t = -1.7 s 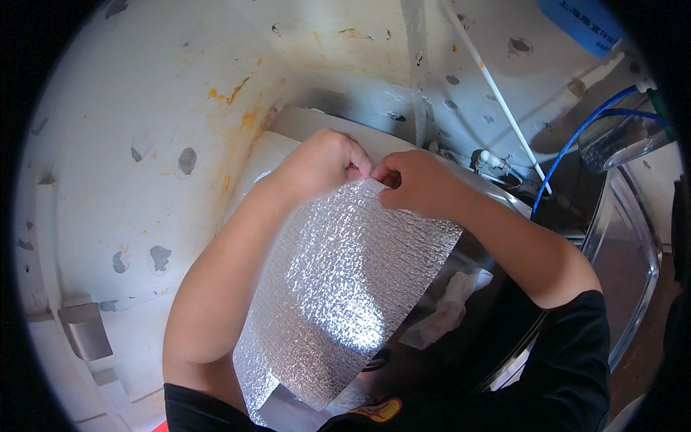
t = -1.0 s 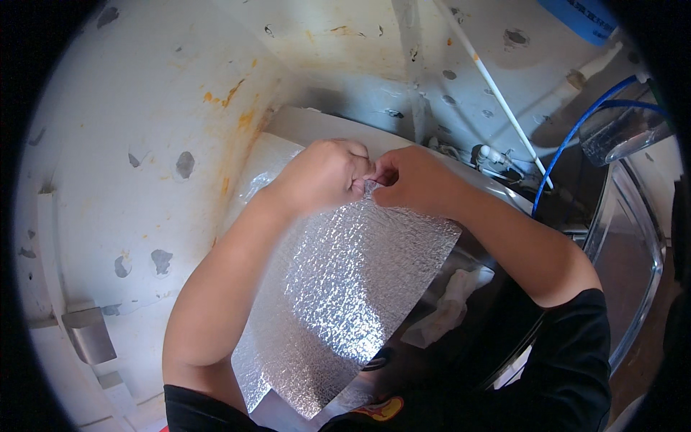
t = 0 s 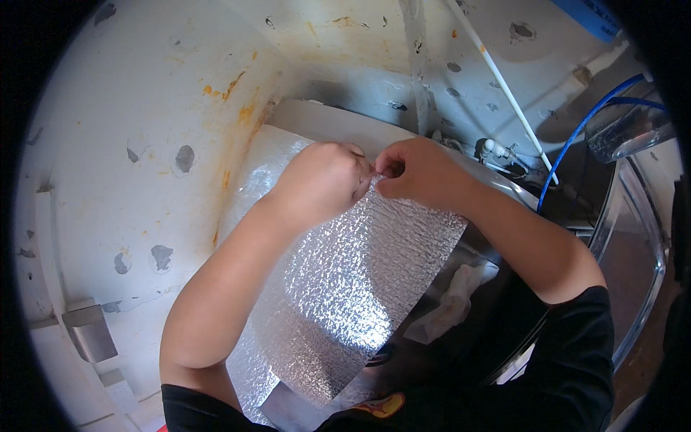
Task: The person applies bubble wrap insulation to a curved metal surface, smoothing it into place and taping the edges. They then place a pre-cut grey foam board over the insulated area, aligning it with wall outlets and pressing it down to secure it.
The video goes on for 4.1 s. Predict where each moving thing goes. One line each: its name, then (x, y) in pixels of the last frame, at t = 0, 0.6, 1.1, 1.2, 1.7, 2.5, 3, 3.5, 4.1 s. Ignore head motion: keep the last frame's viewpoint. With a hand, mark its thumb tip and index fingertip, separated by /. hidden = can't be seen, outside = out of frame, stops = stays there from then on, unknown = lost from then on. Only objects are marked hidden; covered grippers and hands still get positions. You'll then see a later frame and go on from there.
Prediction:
clear plastic backing film: hidden hidden hidden hidden hidden hidden hidden (304, 251) (303, 282)
left hand: (361, 180)/(357, 178) (356, 172)/(356, 171) (363, 183)/(359, 179) (362, 180)/(361, 177) (360, 182)/(378, 168) (367, 171)/(370, 169) (364, 169)/(366, 166) (344, 150)/(344, 147) (361, 191)/(366, 163)
right hand: (381, 190)/(383, 177) (375, 190)/(380, 181) (374, 194)/(384, 184) (373, 192)/(383, 182) (379, 188)/(380, 178) (383, 185)/(385, 175) (383, 182)/(384, 173) (381, 191)/(384, 178) (380, 189)/(387, 158)

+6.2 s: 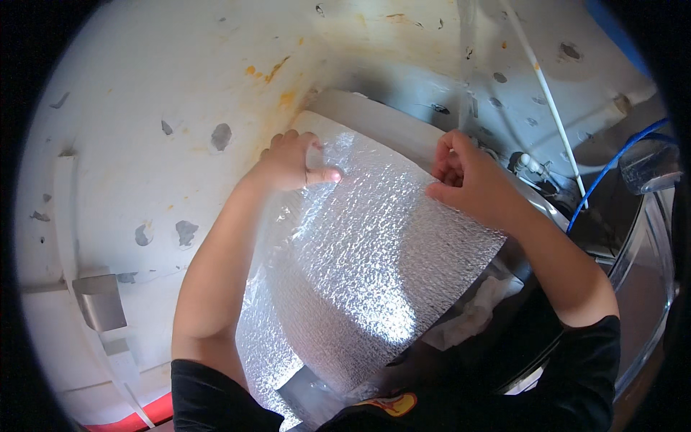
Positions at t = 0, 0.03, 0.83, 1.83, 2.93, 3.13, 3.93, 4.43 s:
foil-backed grey foam sheet: (335, 279) (334, 279) (331, 282) (317, 283) (320, 292) (319, 290) (322, 289) (328, 290)
clear plastic backing film: (289, 238) (288, 238) (290, 239) (264, 227) (250, 258) (239, 283) (240, 351) (241, 407)
left hand: (333, 169)/(319, 147) (330, 174)/(314, 153) (337, 154)/(303, 160) (226, 136)/(222, 157) (195, 226)/(201, 242) (186, 267)/(194, 278) (196, 387)/(199, 386) outside
right hand: (432, 192)/(442, 163) (431, 193)/(442, 163) (428, 198)/(436, 172) (436, 199)/(444, 190) (465, 259)/(472, 248) (467, 254)/(474, 245) (484, 214)/(488, 212) (504, 182)/(506, 182)

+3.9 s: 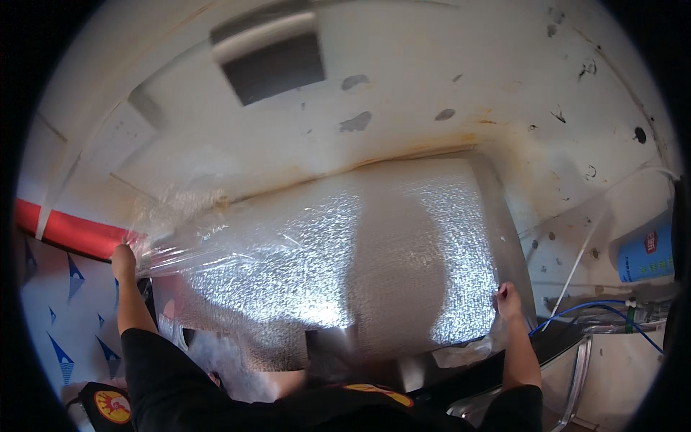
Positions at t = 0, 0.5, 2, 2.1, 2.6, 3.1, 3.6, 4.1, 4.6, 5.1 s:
foil-backed grey foam sheet: (340, 259) (316, 262) (326, 252) (321, 252) (338, 243) (329, 259) (306, 307) (289, 306) (262, 310) (248, 301)
clear plastic backing film: (200, 248) (142, 301) (140, 361) stops
left hand: (122, 245)/(123, 245) (83, 311)/(84, 316) (280, 413)/(278, 415) (268, 405)/(280, 406) (238, 402)/(249, 385) (254, 382)/(264, 368) (256, 391)/(265, 377) outside/(267, 423) (223, 405)/(228, 397) (229, 400)/(233, 393)
right hand: (497, 292)/(502, 292) (512, 285)/(512, 286) (501, 282)/(500, 289) (504, 282)/(502, 291) (500, 321)/(495, 323) (412, 333)/(408, 324) (414, 362)/(403, 360) (439, 363)/(431, 362) (447, 363)/(440, 363) (458, 341)/(453, 343)

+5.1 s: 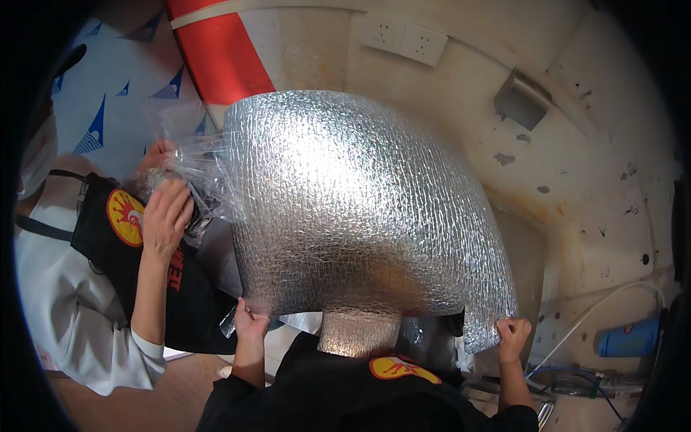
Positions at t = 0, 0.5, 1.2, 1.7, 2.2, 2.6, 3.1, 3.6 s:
foil-backed grey foam sheet: (369, 211) (381, 208) (470, 232) (480, 242) (509, 179) (536, 157) (547, 118) (559, 124)
left hand: (237, 296)/(247, 292) (258, 299)/(269, 293) (332, 266)/(347, 263) (255, 245)/(241, 224) (314, 50)/(265, 25) outside outside outside
right hand: (500, 325)/(499, 323) (512, 326)/(513, 323) (544, 352)/(546, 348) (574, 349)/(577, 336) (637, 276)/(640, 262) (661, 251)/(666, 244) unknown

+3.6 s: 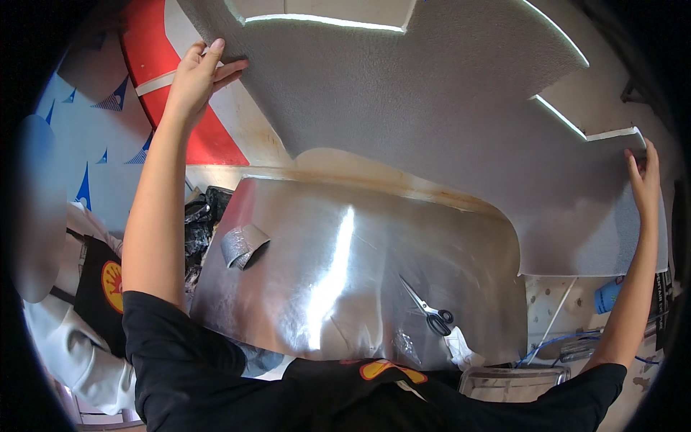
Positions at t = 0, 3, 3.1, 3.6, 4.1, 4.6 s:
foil-backed grey foam sheet: (448, 113) (427, 153) (417, 157) (442, 222) (465, 226) (476, 236)
left hand: (222, 38)/(226, 43) (190, 78)/(202, 83) (200, 91)/(214, 94) (220, 143)/(228, 149) (209, 149)/(217, 152) (209, 151)/(217, 155)
right hand: (631, 151)/(640, 137) (599, 154)/(611, 135) (593, 155)/(602, 138) (545, 184)/(549, 158) (551, 187)/(566, 168) (587, 253)/(616, 256)

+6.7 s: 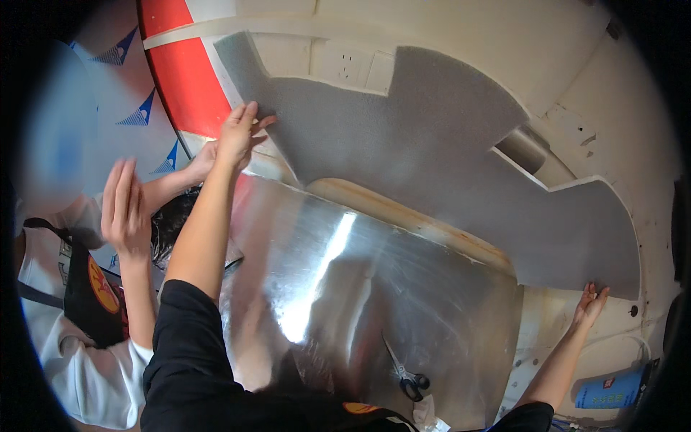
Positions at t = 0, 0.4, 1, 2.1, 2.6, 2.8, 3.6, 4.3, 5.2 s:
foil-backed grey foam sheet: (432, 167) (419, 168) (414, 158) (424, 182) (435, 191) (444, 190) (446, 187) (452, 189) (440, 181)
left hand: (255, 103)/(259, 107) (248, 99)/(252, 102) (262, 90)/(272, 95) (276, 102)/(278, 104) (309, 117)/(313, 125) (338, 109)/(340, 118) (379, 113)/(379, 121) (385, 118)/(386, 126) (332, 104)/(329, 101)
right hand: (608, 287)/(605, 284) (604, 277)/(601, 271) (596, 266)/(592, 259) (589, 270)/(583, 265) (585, 283)/(580, 278) (584, 286)/(579, 281) (586, 290)/(582, 287) (590, 293)/(585, 288) (583, 300)/(579, 297)

